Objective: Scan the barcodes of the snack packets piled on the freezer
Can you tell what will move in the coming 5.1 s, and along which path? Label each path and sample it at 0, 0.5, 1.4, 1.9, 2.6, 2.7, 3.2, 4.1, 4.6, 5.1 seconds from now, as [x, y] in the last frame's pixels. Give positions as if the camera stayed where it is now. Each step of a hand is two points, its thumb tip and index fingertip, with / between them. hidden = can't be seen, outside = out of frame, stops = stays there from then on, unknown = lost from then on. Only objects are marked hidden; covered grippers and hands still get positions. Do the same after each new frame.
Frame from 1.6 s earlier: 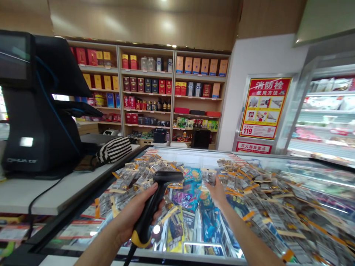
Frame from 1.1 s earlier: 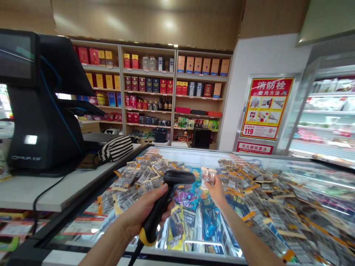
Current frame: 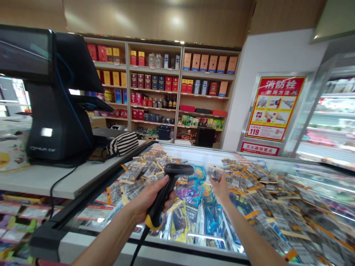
black and yellow barcode scanner: [166, 191] [162, 188] [159, 188] [155, 187] [133, 189] [136, 190] [148, 190] [171, 183] [179, 184] [171, 184]
clear snack packet with orange edges: [215, 174] [213, 172] [211, 171] [210, 171] [181, 173] [180, 174] [180, 174] hidden hidden hidden
clear snack packet with orange edges: hidden hidden hidden hidden hidden hidden [236, 182] [211, 169] [210, 169] hidden
left hand: [168, 177]/[174, 188] [165, 175]/[170, 185] [162, 174]/[167, 191] [159, 175]/[163, 188] [139, 179]/[142, 188] [141, 179]/[145, 187] [152, 179]/[156, 188] [174, 171]/[179, 181] [181, 172]/[187, 180] [174, 172]/[180, 181]
right hand: [211, 178]/[215, 174] [209, 177]/[213, 172] [208, 176]/[212, 172] [206, 177]/[210, 170] [181, 175]/[185, 168] [188, 174]/[191, 167] [238, 181]/[243, 181] [212, 172]/[212, 169] [212, 172]/[212, 169] unknown

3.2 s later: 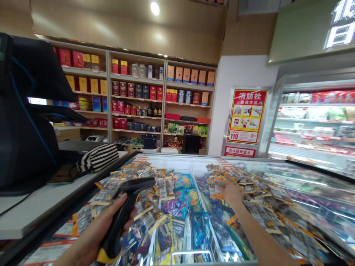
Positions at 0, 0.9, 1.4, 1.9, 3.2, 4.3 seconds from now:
black and yellow barcode scanner: [124, 211] [152, 199] [160, 199] [151, 200] [140, 202] [148, 209]
clear snack packet with orange edges: [220, 187] [195, 177] [195, 177] hidden hidden hidden
clear snack packet with orange edges: hidden hidden hidden hidden [208, 189] [197, 178]
left hand: [130, 197]/[135, 207] [154, 185]/[160, 196] [162, 185]/[169, 193] [154, 187]/[160, 196] [146, 189]/[149, 199] [152, 193]/[160, 200]
right hand: [221, 187]/[226, 186] [196, 180]/[197, 177] [196, 180]/[196, 177] unknown

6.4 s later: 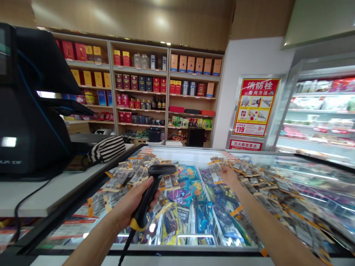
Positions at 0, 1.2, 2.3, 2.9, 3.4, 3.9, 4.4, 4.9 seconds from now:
black and yellow barcode scanner: [150, 192] [125, 189] [153, 194] [149, 198] [150, 196] [150, 194] [151, 193] [148, 177]
clear snack packet with orange edges: [216, 174] [184, 169] hidden hidden hidden hidden hidden hidden
left hand: [153, 179]/[157, 190] [130, 177]/[134, 187] [156, 180]/[160, 190] [153, 182]/[157, 195] [152, 182]/[161, 189] [153, 179]/[161, 187] [153, 178]/[160, 187] [152, 166]/[154, 176]
right hand: [220, 174]/[220, 172] [188, 167]/[189, 162] unknown

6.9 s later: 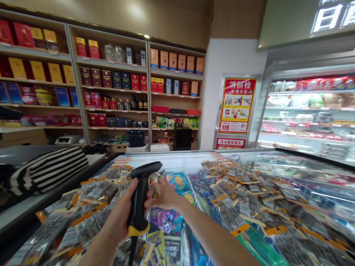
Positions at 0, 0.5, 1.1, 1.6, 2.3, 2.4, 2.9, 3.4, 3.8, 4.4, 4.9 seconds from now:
black and yellow barcode scanner: [141, 194] [152, 195] [156, 203] [143, 212] [149, 216] [149, 217] [120, 203] [104, 202] [116, 203] [129, 208] [142, 218]
clear snack packet with orange edges: hidden hidden [208, 178] [197, 180] [194, 179] [195, 179] [188, 182] [157, 185] hidden hidden hidden
left hand: [141, 181]/[151, 186] [152, 184]/[159, 192] [158, 188]/[164, 205] [145, 193]/[156, 201] [151, 202]/[158, 220] [151, 202]/[157, 218] [126, 187]/[128, 200] [111, 185]/[112, 199] [124, 187]/[125, 201] [133, 190]/[142, 201] [144, 199]/[156, 209]

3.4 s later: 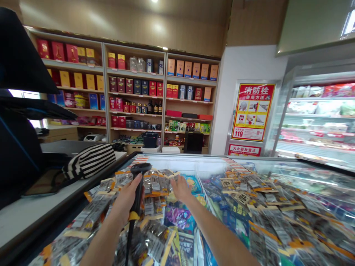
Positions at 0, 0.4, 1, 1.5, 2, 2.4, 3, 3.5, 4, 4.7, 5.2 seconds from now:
black and yellow barcode scanner: [138, 188] [147, 190] [158, 195] [169, 204] [170, 202] [169, 202] [159, 194] [141, 192] [136, 192] [172, 197] [170, 200]
clear snack packet with orange edges: hidden hidden [211, 180] [213, 175] [211, 177] [209, 177] [210, 177] [180, 186] hidden hidden hidden
left hand: [143, 175]/[143, 187] [154, 177]/[153, 190] [161, 180]/[167, 191] [170, 189]/[179, 198] [170, 189]/[180, 195] [170, 187]/[180, 199] [161, 181]/[166, 192] [145, 177]/[149, 187] [141, 180]/[145, 186] [174, 184]/[178, 192] [172, 187]/[177, 196]
right hand: [173, 179]/[177, 177] [214, 185]/[219, 178] [218, 182]/[216, 179] [217, 182]/[220, 181] [215, 183]/[218, 182] [213, 184]/[216, 182] [213, 183]/[216, 180] [186, 183]/[184, 179] [194, 187]/[196, 180] [210, 202]/[206, 191] [212, 196]/[215, 188]

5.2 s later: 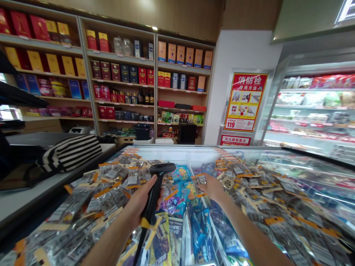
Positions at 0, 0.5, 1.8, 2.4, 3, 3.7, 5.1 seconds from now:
black and yellow barcode scanner: [155, 190] [153, 191] [156, 196] [157, 198] [140, 185] [104, 191] [129, 218]
clear snack packet with orange edges: [199, 184] [194, 183] [204, 170] [202, 171] [181, 173] [155, 175] hidden
left hand: [158, 177]/[163, 186] [156, 178]/[163, 185] [158, 181]/[168, 187] [160, 183]/[167, 193] [147, 173]/[150, 186] [112, 175]/[113, 187] [135, 198]/[142, 211]
right hand: [201, 184]/[204, 176] [201, 182]/[196, 175] [204, 173]/[207, 170] [202, 174]/[204, 170] unknown

